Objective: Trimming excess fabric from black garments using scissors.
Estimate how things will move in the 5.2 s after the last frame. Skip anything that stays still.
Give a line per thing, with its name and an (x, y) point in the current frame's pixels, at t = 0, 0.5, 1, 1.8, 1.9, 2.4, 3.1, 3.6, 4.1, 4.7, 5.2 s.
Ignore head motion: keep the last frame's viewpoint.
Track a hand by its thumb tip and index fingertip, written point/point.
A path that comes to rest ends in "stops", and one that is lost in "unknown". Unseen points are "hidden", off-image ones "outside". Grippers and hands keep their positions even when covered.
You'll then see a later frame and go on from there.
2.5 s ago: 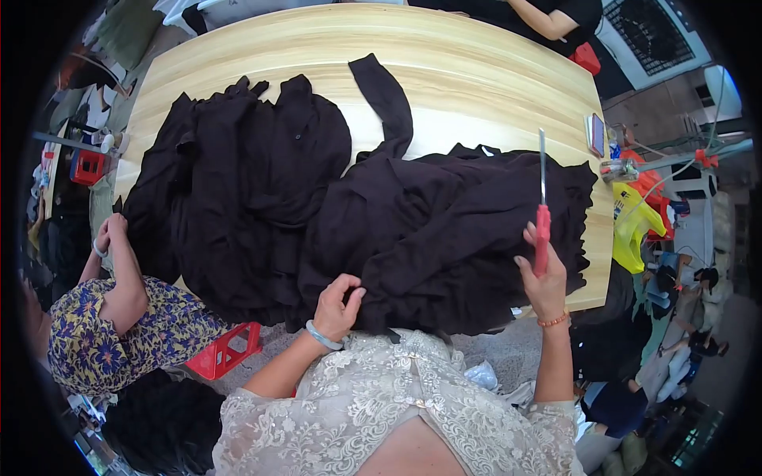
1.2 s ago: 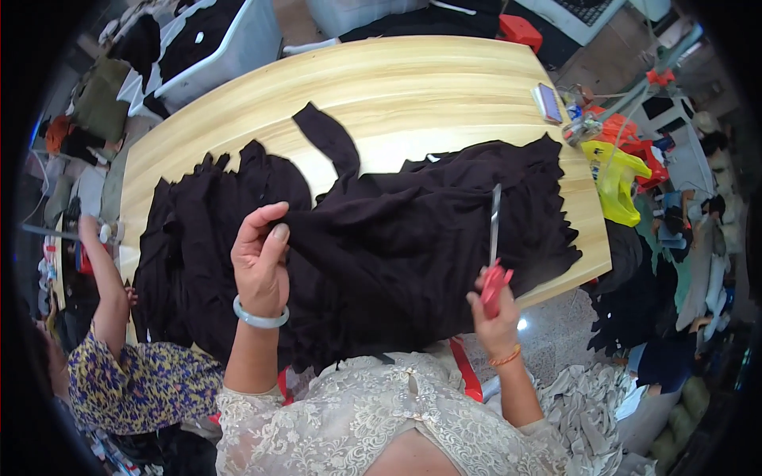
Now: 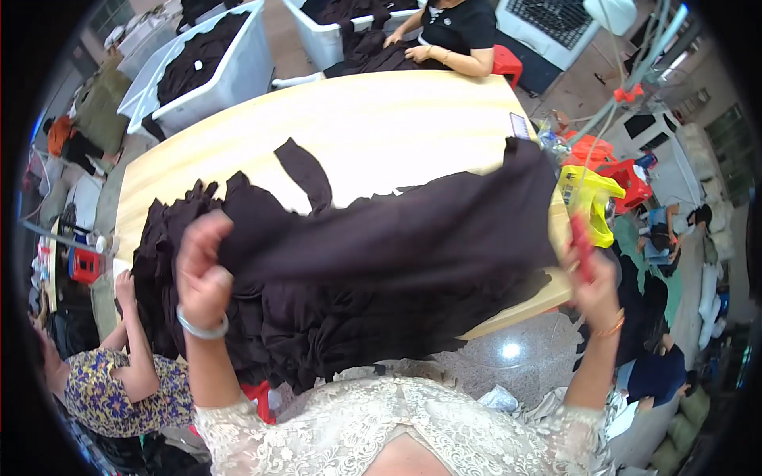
red-handled scissors: (577, 226) (488, 252) (482, 278) (456, 294) (455, 296) (447, 298) (446, 307) (438, 306) (435, 317) (448, 298) (451, 298)
black long-sleeved garment: (399, 238) (394, 270) (394, 266) (396, 264) (397, 264) (398, 263) (392, 272) (390, 273) (386, 275) (397, 261) (402, 258)
left hand: (222, 276)/(217, 222) (339, 304)/(328, 279) (366, 299)/(354, 277) (384, 279)/(374, 277) (382, 282)/(374, 279) (373, 290)/(371, 286) (366, 318)/(358, 314) (371, 311)/(363, 307) (361, 316)/(356, 311) (385, 280)/(362, 266) (352, 272)/(356, 268)
right hand: (568, 268)/(566, 260) (500, 277)/(498, 266) (508, 301)/(509, 291) (481, 301)/(471, 289) (478, 306)/(473, 296) (468, 314)/(474, 302) (466, 317)/(460, 303) (461, 315)/(455, 301) (461, 326)/(459, 313) (465, 314)/(458, 298) (474, 314)/(468, 298)

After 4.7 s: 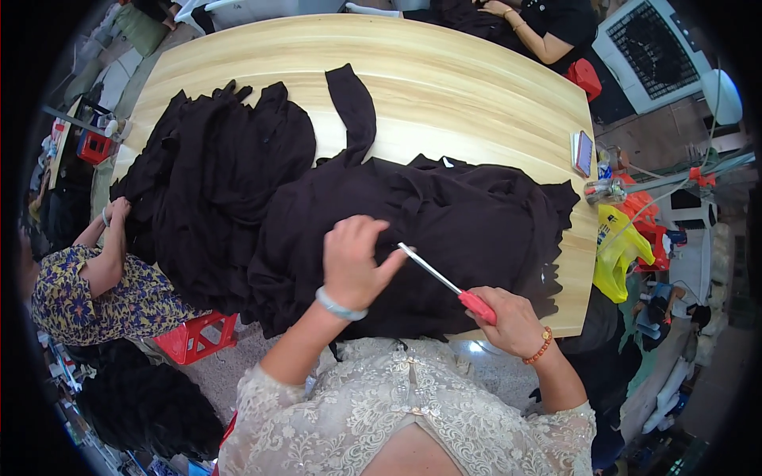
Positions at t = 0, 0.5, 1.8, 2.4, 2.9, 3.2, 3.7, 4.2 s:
red-handled scissors: (461, 294) (463, 295) (444, 267) (433, 305) (530, 133) (524, 185) (454, 250) (523, 249)
black long-sleeved garment: (423, 236) (429, 235) (421, 230) (423, 224) (419, 50) (393, 118) stops
black long-sleeved garment: hidden hidden hidden hidden (410, 235) (410, 235) (417, 228) (425, 240)
left hand: (402, 251)/(383, 228) (369, 231)/(375, 228) (371, 222)/(366, 228) (355, 157)/(354, 144) (244, 8)/(243, 3) (346, 228)/(348, 213) (370, 214)/(379, 227) (375, 209)/(381, 213)
right hand: (472, 318)/(471, 298) (480, 320)/(480, 302) (464, 297)/(471, 283) (467, 318)/(454, 297) (547, 163)/(537, 130) (516, 210)/(526, 216) (465, 286)/(474, 271) (524, 276)/(535, 275)

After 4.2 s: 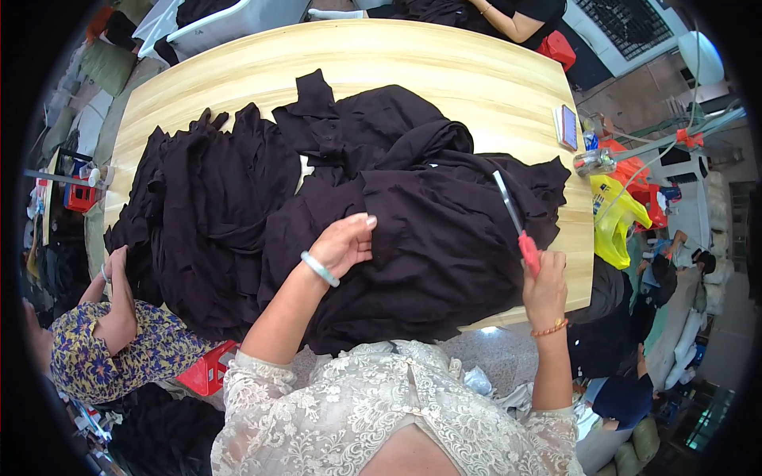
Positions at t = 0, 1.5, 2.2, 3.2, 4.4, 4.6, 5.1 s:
red-handled scissors: (523, 234) (494, 240) (475, 286) (440, 298) (453, 306) (451, 305) (435, 313)
black long-sleeved garment: (429, 244) (411, 244) (411, 253) (407, 249) (399, 238) (405, 237) (405, 243)
left hand: (374, 218)/(380, 221) (383, 215)/(390, 189) (359, 255)/(352, 241) (366, 265)/(362, 259) (369, 271)/(364, 264) (369, 271)/(366, 264) (360, 266)/(357, 259)
right hand: (527, 261)/(538, 259) (491, 267)/(499, 248) (493, 304)/(489, 281) (452, 323)/(457, 306) (463, 324)/(471, 311) (462, 330)/(472, 319) (451, 333)/(462, 322)

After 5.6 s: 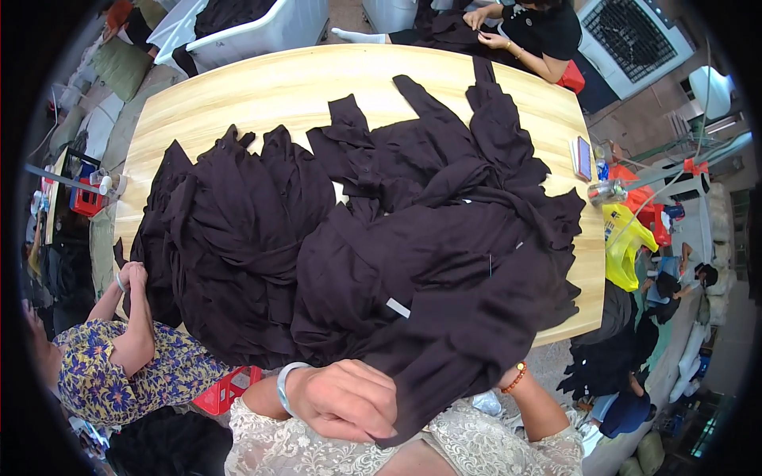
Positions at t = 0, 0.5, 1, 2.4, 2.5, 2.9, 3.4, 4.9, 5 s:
red-handled scissors: (407, 313) (472, 277) (436, 288) (467, 246) (475, 237) (480, 220) hidden (519, 272) (521, 277)
black long-sleeved garment: (411, 161) (411, 161) (419, 168) (444, 187) (440, 185) (439, 181) (367, 210) hidden hidden
black long-sleeved garment: (464, 339) (480, 314) (463, 309) (495, 292) (495, 282) (496, 270) (369, 275) (228, 269) (228, 269)
left hand: (374, 435)/(383, 425) (400, 240)/(393, 213) (343, 165)/(344, 160) (452, 307)/(449, 252) (467, 313)/(460, 267) (446, 286)/(444, 278) (273, 299)/(295, 266) (225, 221)/(192, 197) (242, 234)/(209, 208)
right hand: (459, 365)/(458, 335) (477, 330)/(491, 298) (475, 326)/(490, 298) (487, 321)/(493, 290) (487, 318)/(490, 290) (492, 303)/(497, 274) (504, 298)/(502, 282) (510, 291)/(518, 296) (510, 297)/(518, 302)

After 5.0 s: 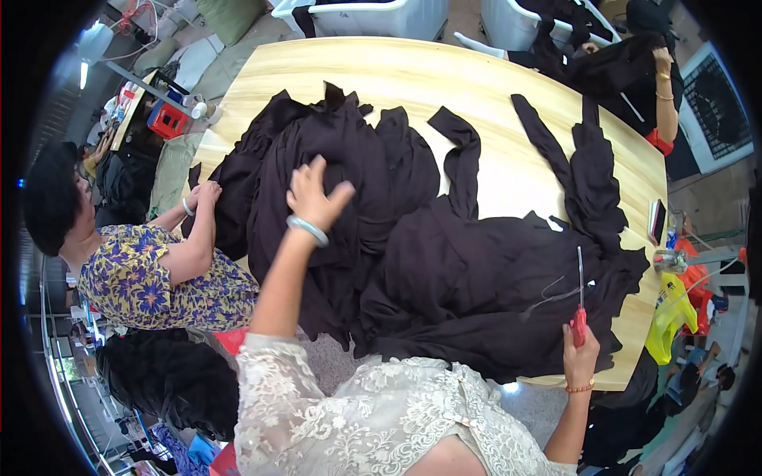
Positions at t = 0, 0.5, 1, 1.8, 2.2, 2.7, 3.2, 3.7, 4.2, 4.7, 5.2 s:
red-handled scissors: (581, 308) (548, 306) (566, 278) (547, 281) (663, 293) (565, 274) (583, 314) (532, 341) (523, 336) (539, 327) (531, 351)
black long-sleeved garment: (488, 292) (482, 305) (494, 321) (501, 275) (518, 347) (501, 301) (504, 289) (502, 281) (500, 280) (495, 290) (496, 288)
left hand: (338, 190)/(311, 155) (400, 338)/(402, 312) (395, 300)/(402, 289) (446, 245)/(451, 230) (386, 348)/(395, 317) (460, 307)/(454, 287) (464, 285)/(469, 284) (463, 275)/(458, 279) (460, 273)/(456, 278) (465, 317)/(458, 313) (459, 321)/(456, 320)
right hand: (566, 323)/(571, 331) (524, 348)/(550, 324) (562, 323)/(574, 302) (546, 319)/(549, 312) (642, 331)/(639, 321) (545, 322)/(574, 288) (597, 333)/(603, 324) (545, 362)/(550, 352) (538, 358)/(544, 344) (549, 347)/(549, 330) (547, 370)/(550, 356)

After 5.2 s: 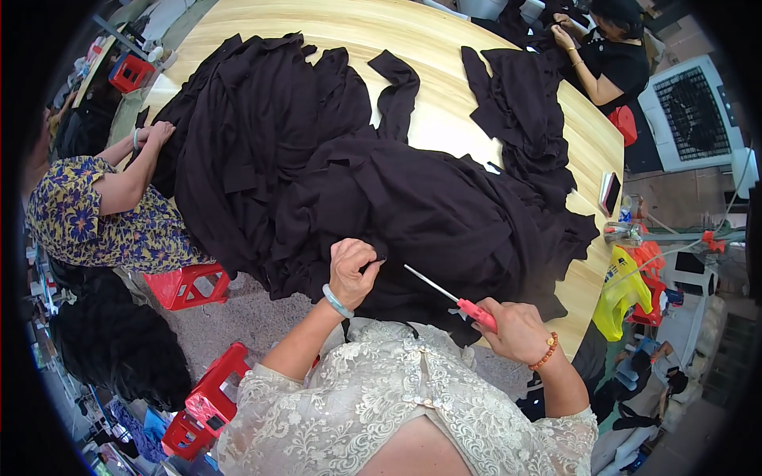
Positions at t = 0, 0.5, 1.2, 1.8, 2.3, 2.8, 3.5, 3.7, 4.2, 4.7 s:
red-handled scissors: (460, 303) (413, 256) (432, 195) (450, 218) (473, 299) (461, 286) (452, 285) (453, 295) (442, 311) (486, 254)
black long-sleeved garment: (423, 232) (420, 237) (419, 242) (423, 249) (432, 242) (430, 228) (425, 232) (427, 227) (423, 231) (349, 298)
left hand: (379, 263)/(374, 261) (408, 267)/(411, 259) (401, 257)/(396, 240) (394, 254)/(395, 246) (388, 249)/(389, 240) (383, 243)/(376, 241) (376, 227)/(372, 226) (358, 209)/(357, 205) (339, 240)/(338, 229) (162, 269)/(158, 263)
right hand: (478, 326)/(481, 311) (425, 288)/(421, 243) (431, 230)/(433, 223) (452, 252)/(454, 234) (486, 322)/(492, 311) (473, 314)/(484, 303) (466, 314)/(476, 303) (469, 322)/(475, 308) (463, 330)/(463, 317) (484, 289)/(479, 275)

